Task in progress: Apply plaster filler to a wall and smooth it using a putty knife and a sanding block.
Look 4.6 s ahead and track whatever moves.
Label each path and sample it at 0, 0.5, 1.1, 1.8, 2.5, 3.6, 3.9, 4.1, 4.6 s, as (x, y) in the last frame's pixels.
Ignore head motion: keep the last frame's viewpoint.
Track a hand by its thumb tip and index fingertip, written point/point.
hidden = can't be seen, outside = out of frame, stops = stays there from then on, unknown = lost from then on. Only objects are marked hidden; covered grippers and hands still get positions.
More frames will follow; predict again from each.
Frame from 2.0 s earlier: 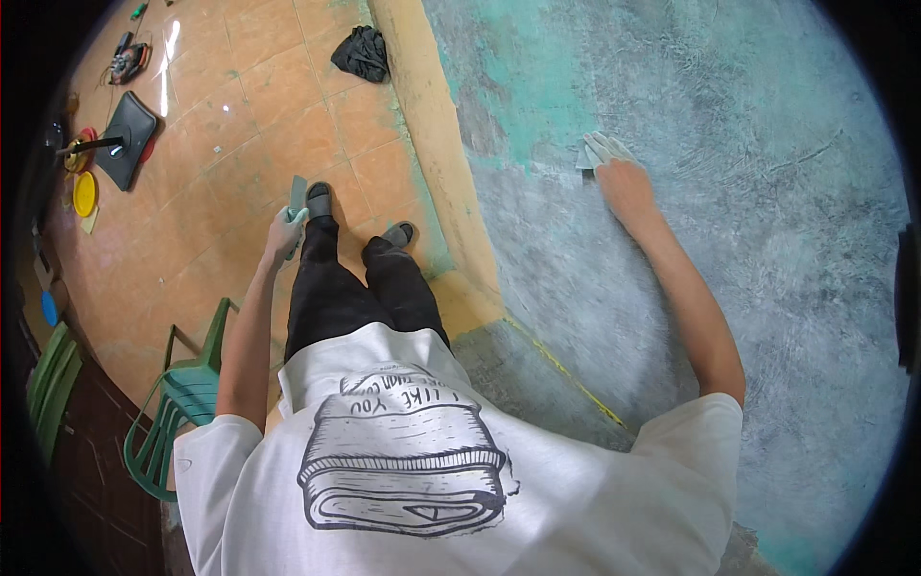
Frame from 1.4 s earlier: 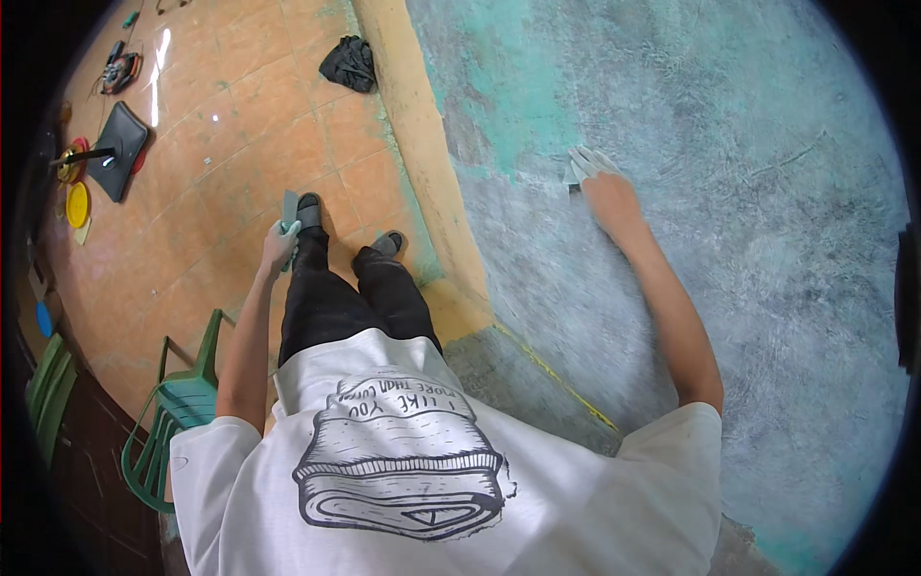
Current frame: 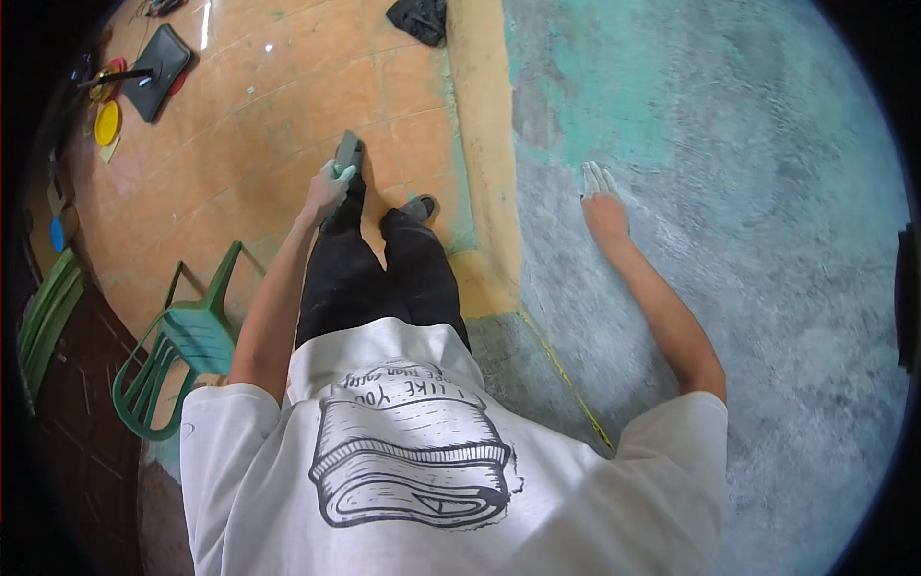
putty knife with green handle: (343, 164) (341, 169) (539, 140) (587, 211) (544, 283) (516, 281) (513, 278) (526, 280) (531, 295)
gray piece of sandpaper: (591, 184) (595, 196) (587, 182) (606, 245) (546, 313) (407, 176) (442, 156) (496, 157) (606, 192)
left hand: (354, 168)/(342, 179) (352, 175)/(338, 188) (570, 179)/(552, 161) (600, 251)/(578, 235) (549, 307)/(544, 282) (411, 175)/(414, 168) (445, 162)/(444, 153) (500, 168)/(504, 154) (590, 205)/(597, 182)
right hand: (587, 203)/(589, 204) (587, 217)/(586, 219) (599, 210)/(589, 202) (603, 262)/(589, 265) (570, 299)/(575, 265) (529, 277)/(521, 269) (515, 279)/(517, 277) (524, 280)/(525, 277) (527, 288)/(528, 281)

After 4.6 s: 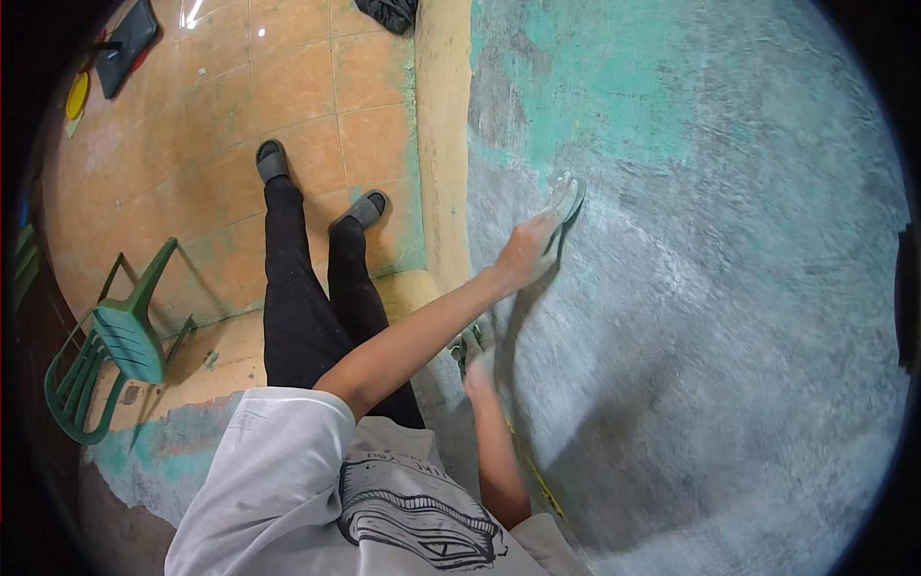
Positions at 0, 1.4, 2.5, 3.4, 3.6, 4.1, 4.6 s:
putty knife with green handle: (466, 334) (446, 321) (453, 325) (459, 329) (457, 314) (449, 300) (448, 306)
gray piece of sandpaper: (571, 203) (518, 179) (534, 188) (522, 179) (586, 224) (565, 218) (561, 207)
left hand: (549, 220)/(561, 189) (514, 224)/(517, 180) (524, 230)/(536, 200) (522, 221)/(531, 178) (554, 257)/(571, 203) (550, 248)/(557, 193) (545, 249)/(554, 196)
right hand: (460, 326)/(463, 316) (442, 328)/(443, 318) (446, 331)/(447, 331) (449, 334)/(456, 324) (448, 341)/(457, 326) (454, 336)/(458, 324) (450, 333)/(456, 318)

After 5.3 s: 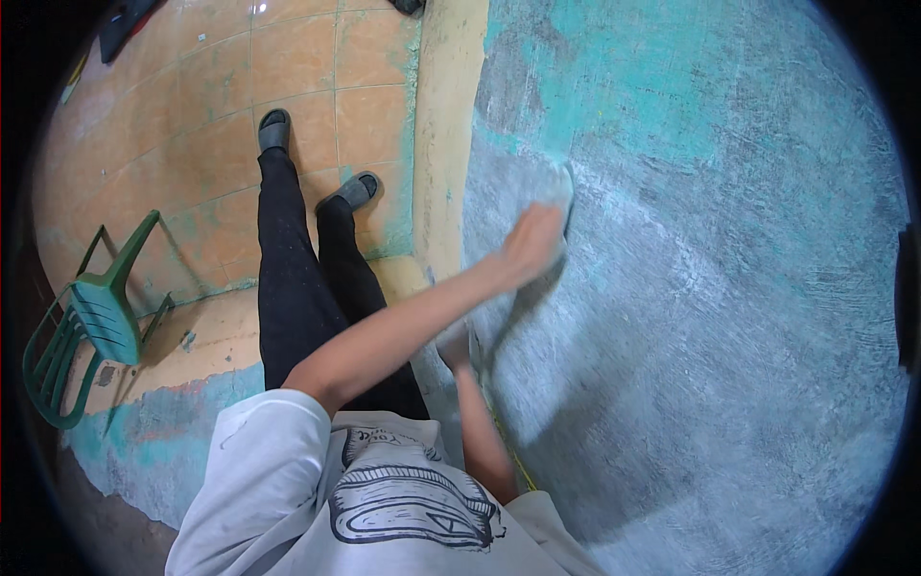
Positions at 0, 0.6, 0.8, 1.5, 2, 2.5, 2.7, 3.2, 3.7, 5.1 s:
putty knife with green handle: (432, 279) (442, 321) (449, 317) (449, 315) (450, 315) (451, 315) (433, 271) (432, 258) (441, 273) (454, 306)
gray piece of sandpaper: (564, 186) (547, 177) (553, 180) (548, 180) (545, 176) (547, 159) (563, 164) (544, 154) (573, 183) (544, 162)
left hand: (548, 223)/(556, 191) (541, 223)/(552, 185) (538, 223)/(547, 191) (539, 217)/(537, 212) (542, 216)/(541, 214) (547, 199)/(544, 197) (560, 204)/(555, 197) (544, 198)/(545, 195) (552, 212)/(555, 186) (533, 196)/(531, 191)
right hand: (433, 316)/(440, 306) (436, 319)/(446, 304) (436, 318)/(445, 304) (438, 312)/(443, 306) (437, 312)/(444, 297) (439, 308)/(441, 298) (440, 316)/(450, 293) (434, 312)/(444, 289) (444, 311)/(456, 286) (445, 297)/(449, 292)

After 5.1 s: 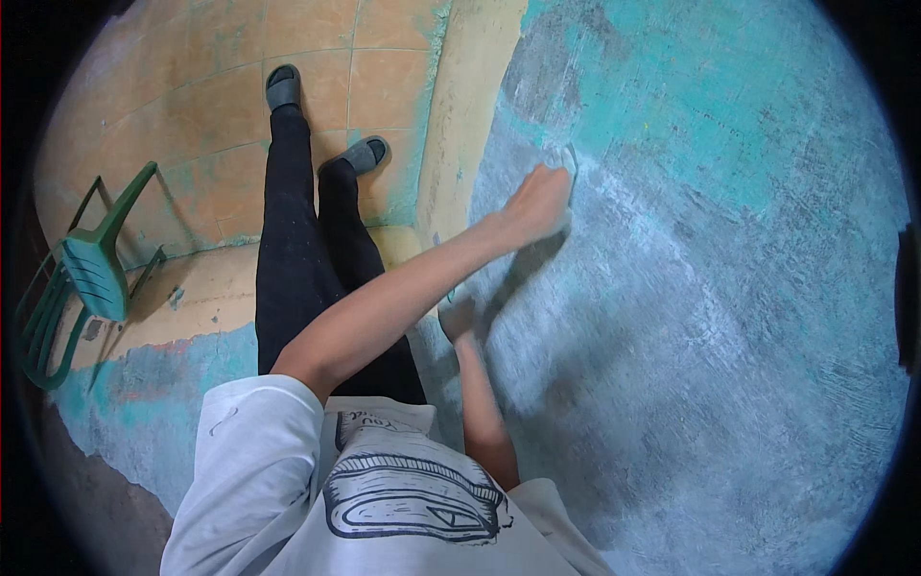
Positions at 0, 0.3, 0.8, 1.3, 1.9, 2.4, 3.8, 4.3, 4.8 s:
putty knife with green handle: (450, 295) (449, 297) (445, 281) (433, 291) (428, 276) (422, 265) (423, 276) (432, 272) (435, 272)
gray piece of sandpaper: (568, 163) (568, 164) (549, 156) (539, 154) (517, 147) (473, 152) (545, 144) (552, 149) (555, 150)
left hand: (551, 197)/(550, 191) (548, 197)/(550, 185) (534, 179)/(542, 165) (538, 158)/(543, 143) (525, 154)/(517, 154) (481, 140)/(474, 140) (546, 147)/(546, 137) (557, 156)/(557, 145) (557, 154)/(558, 144)
right hand: (442, 286)/(447, 280) (439, 288)/(443, 281) (437, 284)/(442, 276) (426, 290)/(430, 286) (425, 290)/(430, 284) (418, 276)/(424, 268) (419, 287)/(426, 280) (428, 283)/(433, 277) (432, 281)/(437, 274)

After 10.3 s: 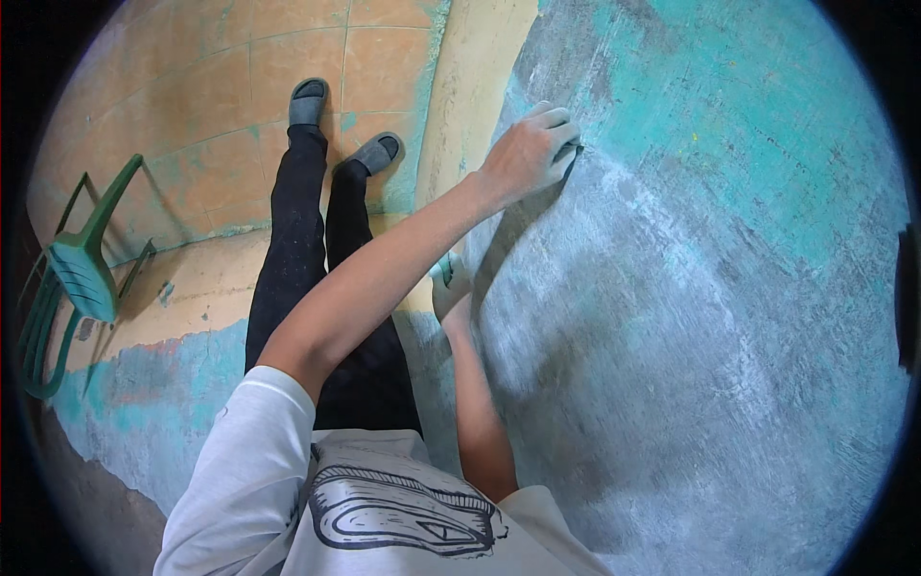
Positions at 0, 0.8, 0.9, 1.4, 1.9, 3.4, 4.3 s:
gray piece of sandpaper: (570, 148) (561, 153) (585, 165) (582, 158) (583, 156) (591, 172) (586, 178)

